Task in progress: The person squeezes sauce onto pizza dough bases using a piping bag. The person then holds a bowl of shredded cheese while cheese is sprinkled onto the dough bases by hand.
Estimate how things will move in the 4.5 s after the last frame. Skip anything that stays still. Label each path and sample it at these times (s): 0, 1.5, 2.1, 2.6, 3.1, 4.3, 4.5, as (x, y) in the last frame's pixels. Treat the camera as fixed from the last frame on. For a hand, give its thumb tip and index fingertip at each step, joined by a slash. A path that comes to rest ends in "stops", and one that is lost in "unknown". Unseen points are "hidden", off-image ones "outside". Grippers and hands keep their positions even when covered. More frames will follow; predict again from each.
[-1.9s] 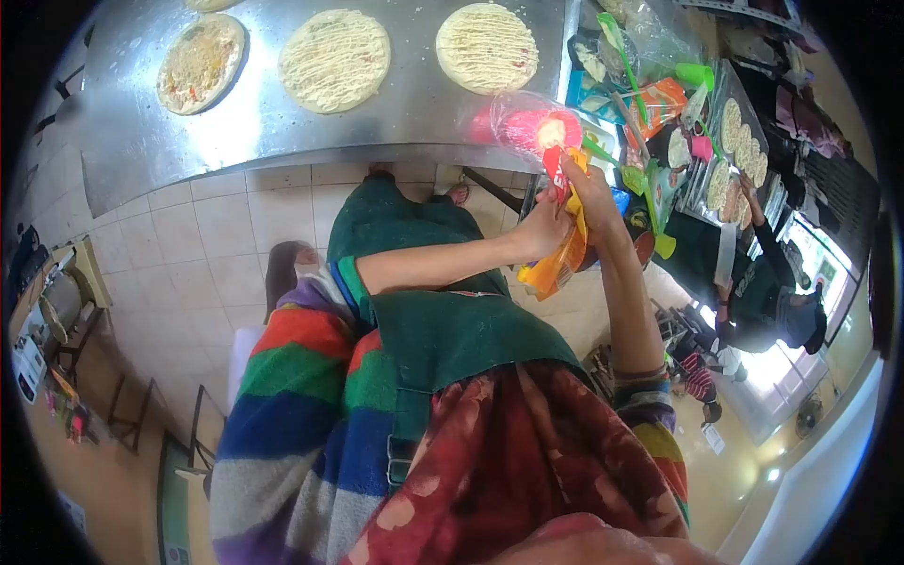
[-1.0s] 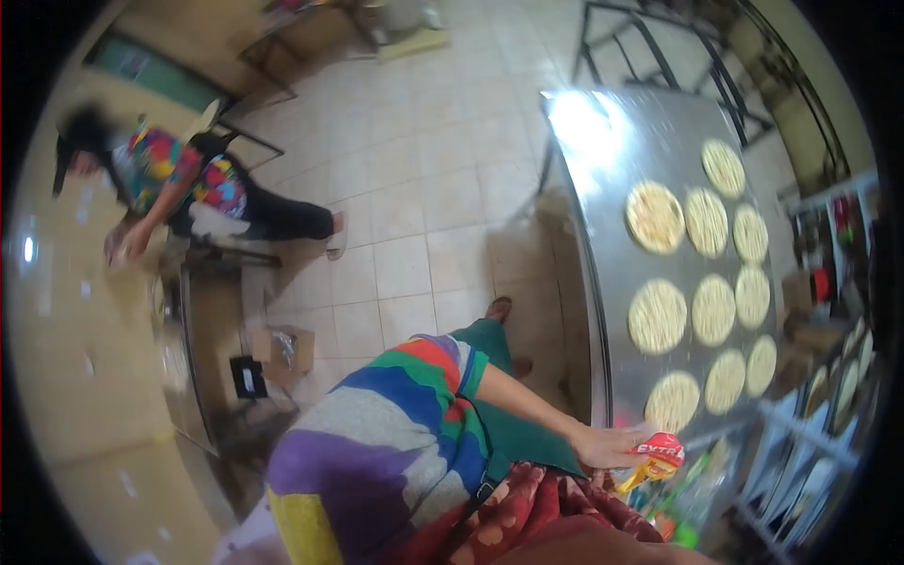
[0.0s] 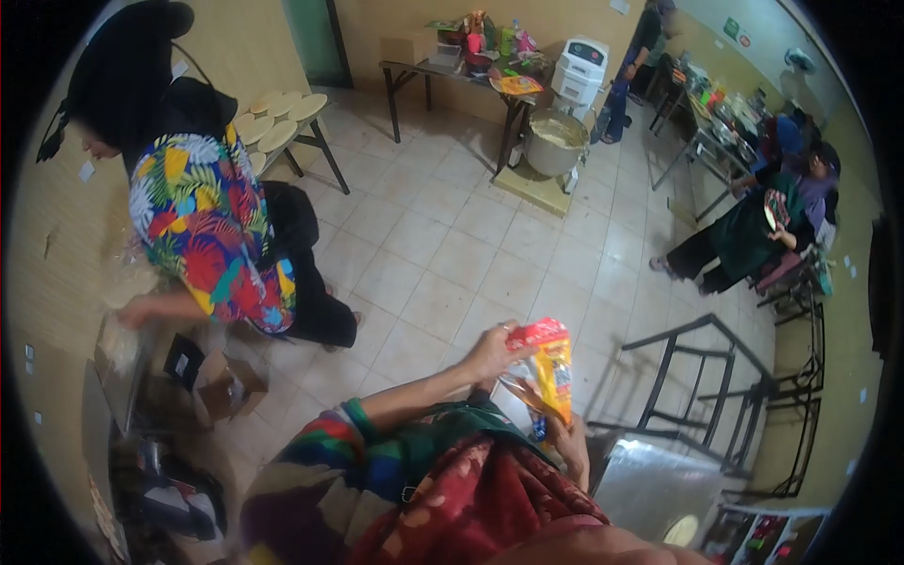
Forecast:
yellow and red sauce pouch: (548, 367) (499, 38) hidden hidden hidden hidden hidden
left hand: (537, 349)/(523, 344) (391, 147)/(387, 154) (439, 179)/(445, 188) (447, 215)/(449, 226) (452, 322)/(452, 329) outside outside
right hand: (548, 414)/(544, 417) (498, 48)/(501, 47) (448, 33)/(448, 30) (391, 138)/(387, 144) (376, 248)/(378, 254) outside outside

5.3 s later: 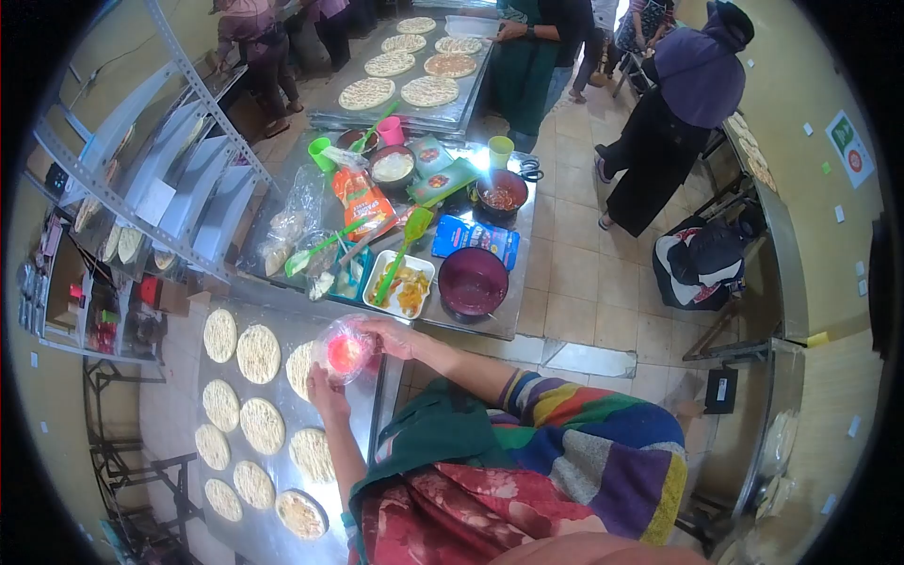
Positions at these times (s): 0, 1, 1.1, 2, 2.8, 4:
pink plastic cup: (346, 356) (357, 367) (354, 362) (365, 331) (336, 200) (300, 260)
clear piping bag of pale sauce: (346, 345) (321, 352) (323, 349) (278, 365) (255, 516) (215, 533)
left hand: (315, 367)/(317, 365) (340, 353)/(331, 345) (338, 355)/(330, 345) (262, 372)/(283, 351) (223, 540)/(240, 532) (206, 529)/(199, 517)
right hand: (357, 322)/(350, 326) (336, 355)/(326, 355) (346, 352)/(331, 334) (368, 360)/(349, 318) (330, 216)/(330, 186) (246, 528)/(242, 523)

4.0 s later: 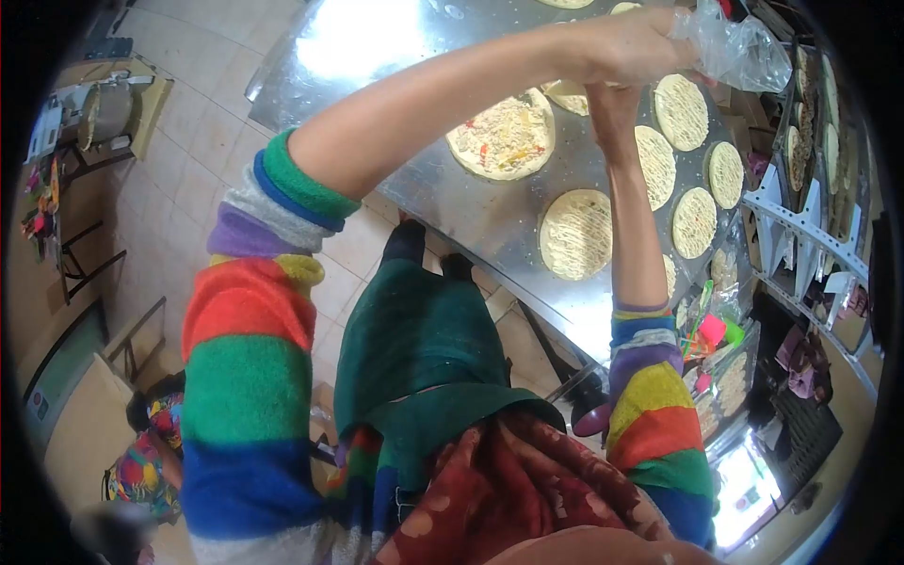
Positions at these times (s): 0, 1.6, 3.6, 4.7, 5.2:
clear piping bag of pale sauce: (678, 49) (577, 33) hidden hidden hidden
left hand: (705, 56)/(722, 65) outside unknown
right hand: (576, 56)/(580, 45) (552, 34)/(546, 28) unknown

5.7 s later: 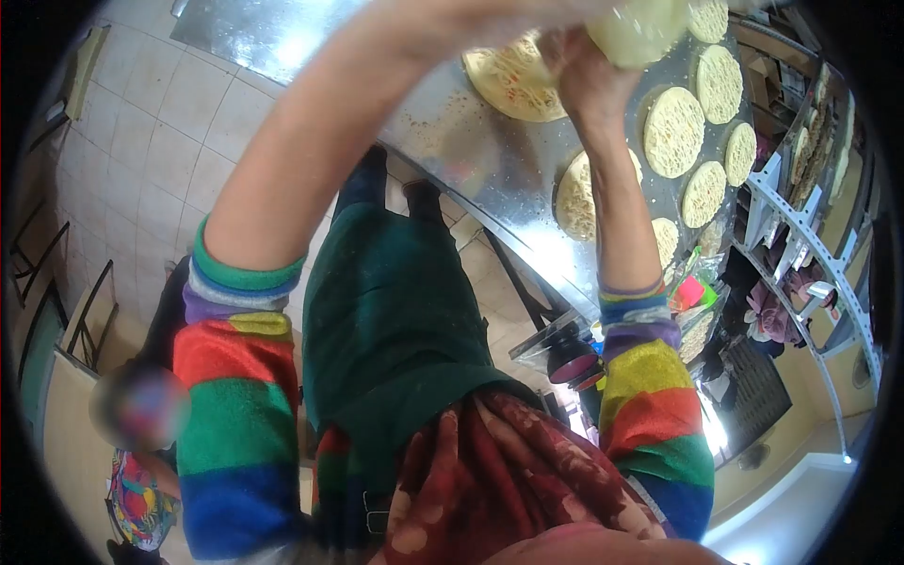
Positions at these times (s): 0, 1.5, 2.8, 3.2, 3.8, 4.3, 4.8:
clear piping bag of pale sauce: (636, 31) (679, 46) hidden hidden (793, 33) (799, 455) (646, 481)
right hand: (584, 17)/(563, 26) (622, 19)/outside unknown

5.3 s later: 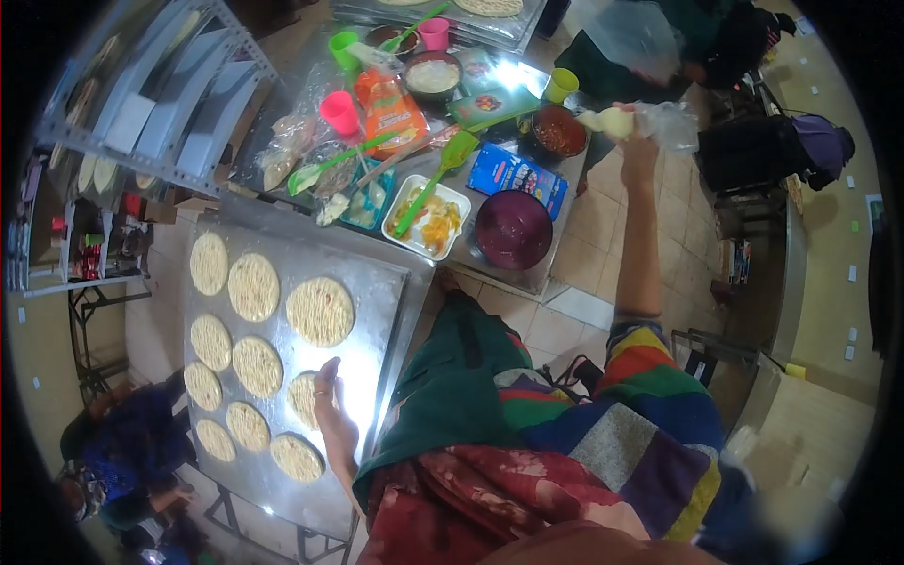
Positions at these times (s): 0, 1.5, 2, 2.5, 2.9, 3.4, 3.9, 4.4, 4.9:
clear piping bag of pale sauce: (631, 123) (347, 37) (347, 37) (347, 37) hidden hidden hidden hidden hidden
dark bowl of shredded cheese: (432, 78) (432, 78) (434, 76) (437, 67) (445, 79) (386, 182) (263, 474) (292, 522) (290, 556)
clear plastic glove: hidden hidden hidden hidden hidden hidden (263, 453) (295, 509) (296, 528)
left hand: (338, 380)/(335, 363) (358, 362)/(356, 352) (351, 357)/(350, 350) (135, 395)/(133, 400) (263, 233)/(274, 212) (223, 541)/(221, 543) (257, 541)/(247, 532) (322, 536)/(317, 534) (303, 533)/(307, 531)
right hand: (623, 115)/(621, 105) (334, 91)/(331, 76) (455, 75)/(456, 60) (459, 68)/(458, 56) (472, 75)/(467, 65) (417, 163)/(410, 142) (250, 449)/(240, 445) (275, 503)/(273, 500) (289, 525)/(281, 524)

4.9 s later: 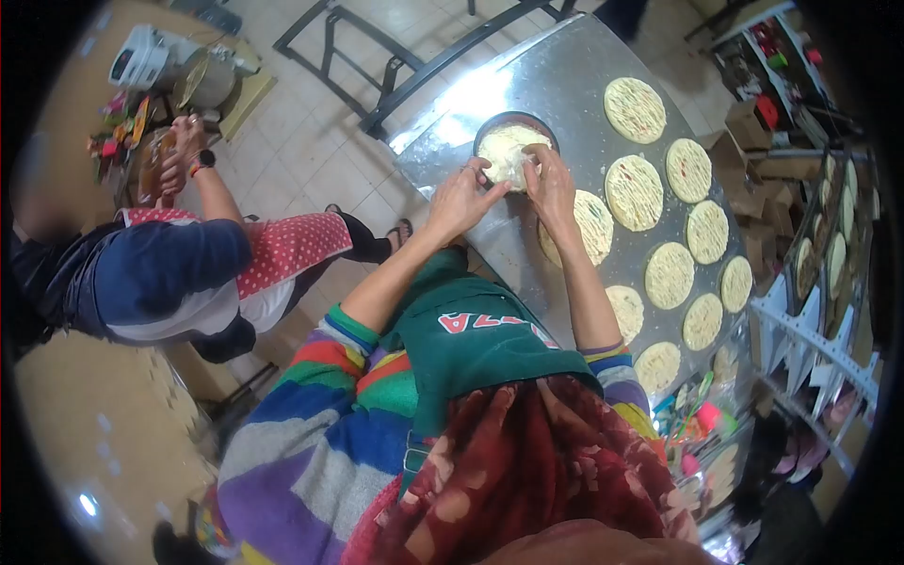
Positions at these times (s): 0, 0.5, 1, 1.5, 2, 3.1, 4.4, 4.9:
clear plastic glove: (508, 167) (512, 109) (505, 128) (501, 133) (521, 138) (533, 155) (558, 167) (566, 158)
left hand: (503, 181)/(484, 167) (477, 121)/(488, 127) (463, 133)/(476, 117) (478, 122)/(469, 116) (500, 155)/(501, 143) (505, 199)/(509, 188) (508, 210)/(516, 196) (544, 201)/(555, 187)
right hand: (523, 161)/(528, 145) (568, 129)/(565, 116) (501, 140)/(517, 124) (499, 145)/(527, 137) (525, 157)/(521, 148) (558, 145)/(556, 126) (603, 179)/(590, 148) (613, 169)/(609, 138)

